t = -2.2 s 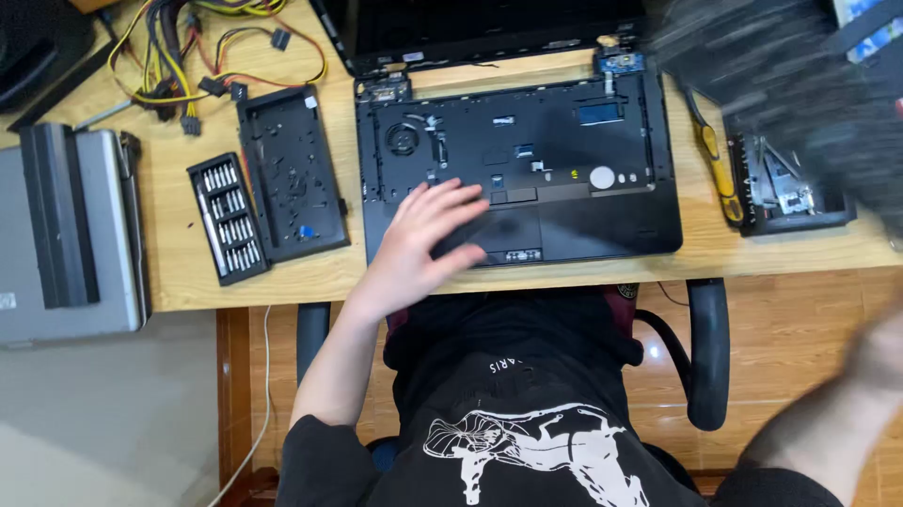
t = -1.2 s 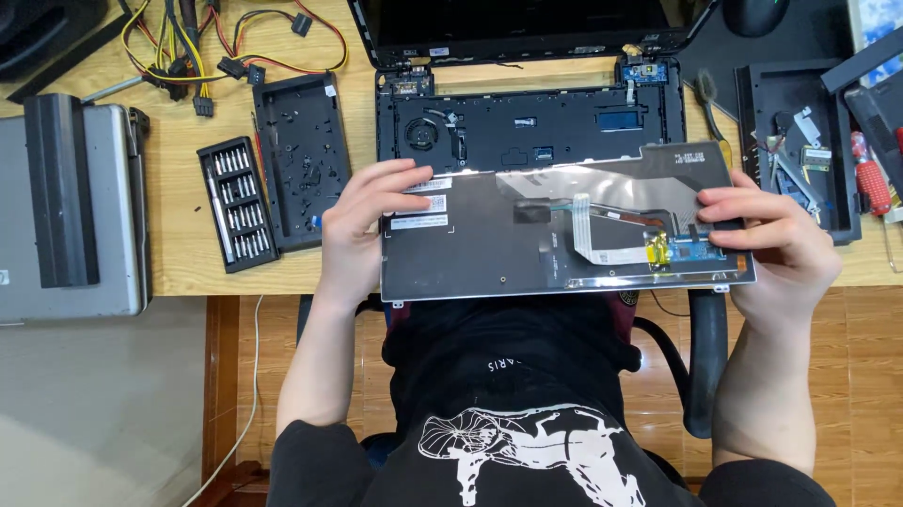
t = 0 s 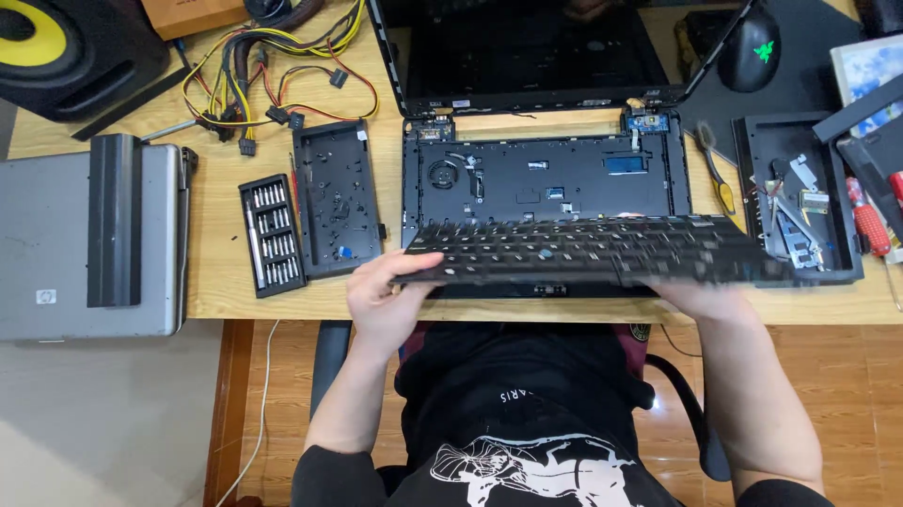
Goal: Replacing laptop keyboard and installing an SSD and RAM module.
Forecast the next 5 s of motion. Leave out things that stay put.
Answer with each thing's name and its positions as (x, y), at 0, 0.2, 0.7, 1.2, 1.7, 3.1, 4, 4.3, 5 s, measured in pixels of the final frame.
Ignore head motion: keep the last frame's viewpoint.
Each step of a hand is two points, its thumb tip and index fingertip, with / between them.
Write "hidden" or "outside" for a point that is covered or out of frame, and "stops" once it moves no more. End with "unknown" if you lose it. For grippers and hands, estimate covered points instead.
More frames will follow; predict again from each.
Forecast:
black laptop keyboard: (593, 253) (548, 207) (570, 157) (560, 151) (541, 117) (559, 108) (551, 95) (554, 102) (559, 103)
left hand: (440, 272)/(437, 256) (421, 234)/(422, 226) (429, 170)/(428, 178) (429, 157)/(425, 168) (416, 122)/(413, 129) (452, 109)/(419, 97) (435, 104)/(415, 96) (535, 175)/(541, 164) (540, 205)/(550, 202)
right hand: (644, 251)/(616, 225) (615, 232)/(600, 212) (612, 220)/(597, 207) (605, 222)/(588, 213) (594, 179)/(586, 177) (576, 162)/(565, 143) (557, 161)/(562, 171) (565, 162)/(568, 168) (565, 165)/(567, 169)

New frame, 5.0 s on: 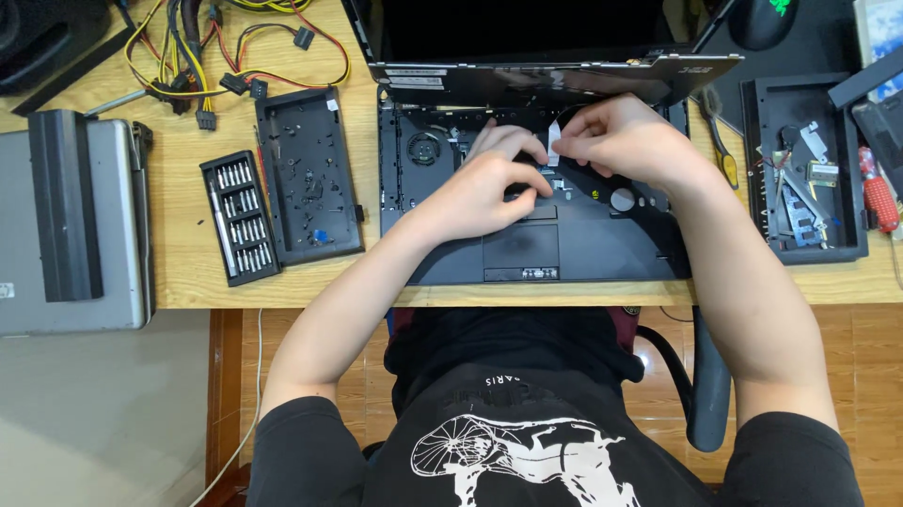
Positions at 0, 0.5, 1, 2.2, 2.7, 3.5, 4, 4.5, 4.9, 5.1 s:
black laptop keyboard: (553, 79) (551, 85) (550, 86) (549, 95) (547, 97) (548, 102) (539, 139) (533, 151) (533, 163) (531, 163)
left hand: (530, 194)/(540, 191) (524, 167)/(529, 154) (526, 172)/(530, 160) (533, 166)/(538, 153) (543, 176)/(538, 131) (540, 169)/(531, 138) (530, 199)/(528, 179) (430, 180)/(419, 131) (437, 191)/(431, 149) (441, 195)/(439, 168)
right hand: (558, 149)/(560, 152) (552, 156)/(553, 159) (553, 158)/(553, 160) (550, 166)/(554, 165) (551, 167)/(554, 167) (679, 127)/(644, 131) (676, 116)/(663, 128) (659, 134)/(672, 126) (662, 152)/(684, 150) (653, 160)/(690, 144)

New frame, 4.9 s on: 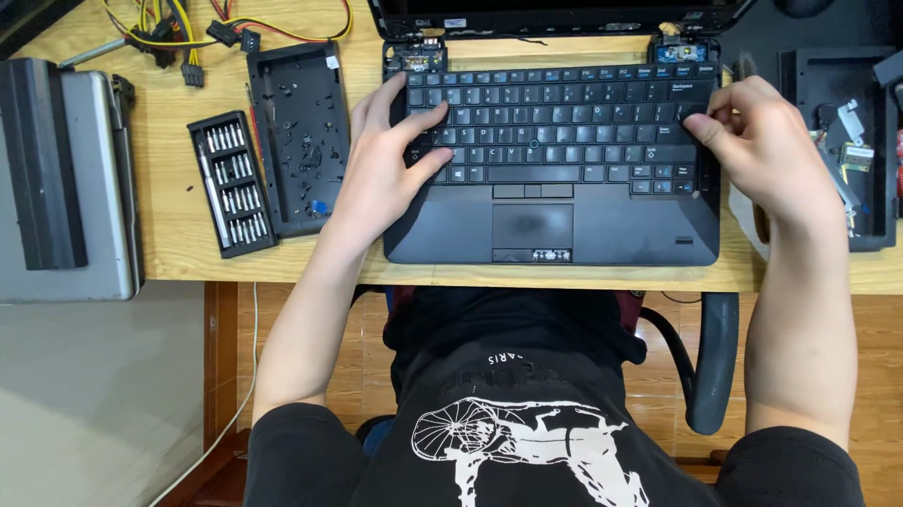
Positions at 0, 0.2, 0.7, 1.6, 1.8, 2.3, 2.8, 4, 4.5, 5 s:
black laptop keyboard: (553, 128) (550, 129) (553, 136) (555, 124) (556, 117) (558, 118) (548, 121) (536, 121) stops
left hand: (448, 155)/(443, 108) (452, 160)/(451, 129) (417, 148)/(429, 104) (443, 158)/(437, 94) (457, 155)/(455, 98) (463, 145)/(460, 95) (486, 161)/(476, 98) (495, 190)/(477, 125) (498, 272)/(508, 255) (490, 272)/(516, 250)
right hand: (689, 123)/(712, 121) (680, 131)/(722, 115) (670, 145)/(673, 132) (699, 139)/(698, 111) (670, 158)/(669, 130) (663, 136)/(674, 99) (647, 134)/(662, 88) (613, 172)/(612, 120) (549, 266)/(552, 247) (589, 266)/(591, 244)

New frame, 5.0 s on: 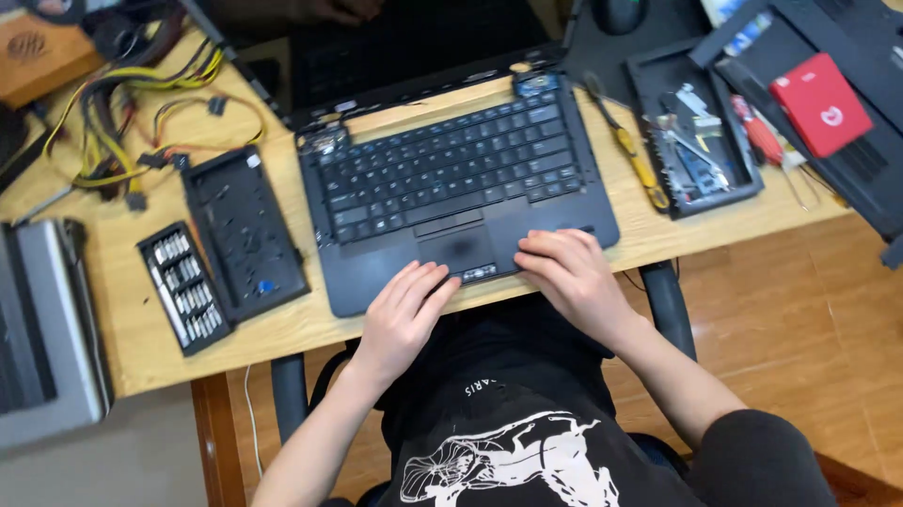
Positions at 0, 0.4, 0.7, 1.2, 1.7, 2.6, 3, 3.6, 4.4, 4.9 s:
black keyboard bezel frame: (832, 35) (832, 35) (832, 35) (893, 66) (632, 46) (384, 131) (413, 116) (423, 119) (412, 136) (404, 140)
left hand: (441, 307)/(456, 280) (470, 299)/(478, 275) (472, 291)/(474, 269) (476, 298)/(486, 268) (358, 219)/(360, 196) (319, 225)/(303, 192) (314, 227)/(296, 201) (318, 229)/(300, 192) (341, 231)/(321, 206) (439, 191)/(444, 152)
right hand: (527, 278)/(519, 257) (562, 268)/(559, 252) (810, 143)/(807, 141) (889, 117)/outside (743, 126)/(737, 105) (477, 124)/(465, 105) (472, 115)/(460, 87) (477, 121)/(468, 95) (565, 141)/(560, 117) (531, 133)/(499, 120)

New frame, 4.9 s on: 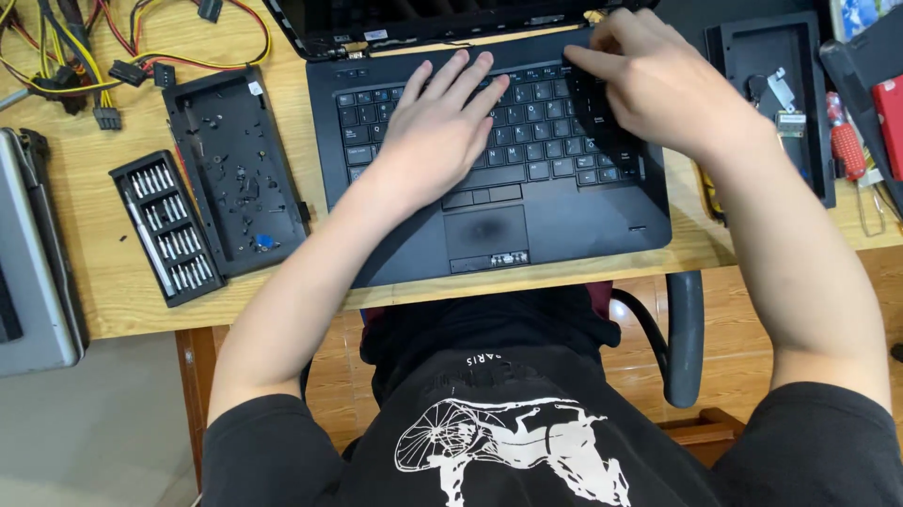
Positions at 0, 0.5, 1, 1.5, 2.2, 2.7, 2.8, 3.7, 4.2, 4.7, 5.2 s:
black keyboard bezel frame: (473, 59) (465, 54) (479, 55) (493, 52) (520, 49) (518, 52) (512, 38) (491, 50) (489, 50) (479, 41) (498, 46)
left hand: (487, 129)/(503, 80) (487, 126)/(491, 68) (567, 185)/(584, 128) (568, 196)/(594, 140) (374, 108)/(327, 114) (374, 110)/(338, 118) (361, 101)/(333, 121) (382, 209)/(353, 180) (389, 146)/(381, 105) (439, 109)/(437, 67) (450, 116)/(455, 59)
right hand: (615, 74)/(581, 50) (599, 69)/(558, 52) (638, 64)/(608, 57) (662, 124)/(686, 115) (694, 130)/(717, 106) (691, 135)/(713, 109) (680, 130)/(700, 107) (355, 156)/(367, 113) (434, 65)/(448, 57) (467, 63)/(528, 65) (566, 48)/(624, 66)

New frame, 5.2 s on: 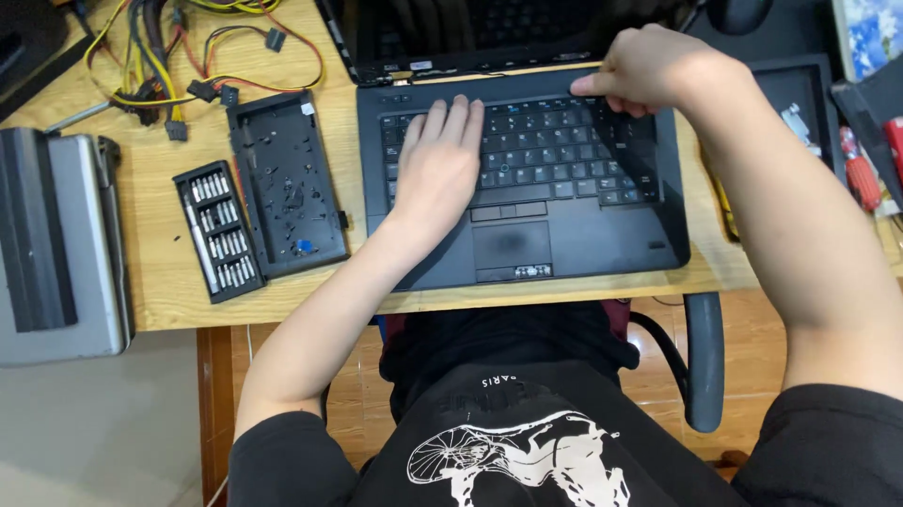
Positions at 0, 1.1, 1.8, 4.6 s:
left hand: (464, 150)/(471, 100) (525, 145)/(557, 105) (447, 152)/(442, 112) (600, 304)/(606, 230)
right hand: (573, 92)/(627, 110) (623, 93)/(676, 105) (528, 149)/(524, 100) unknown

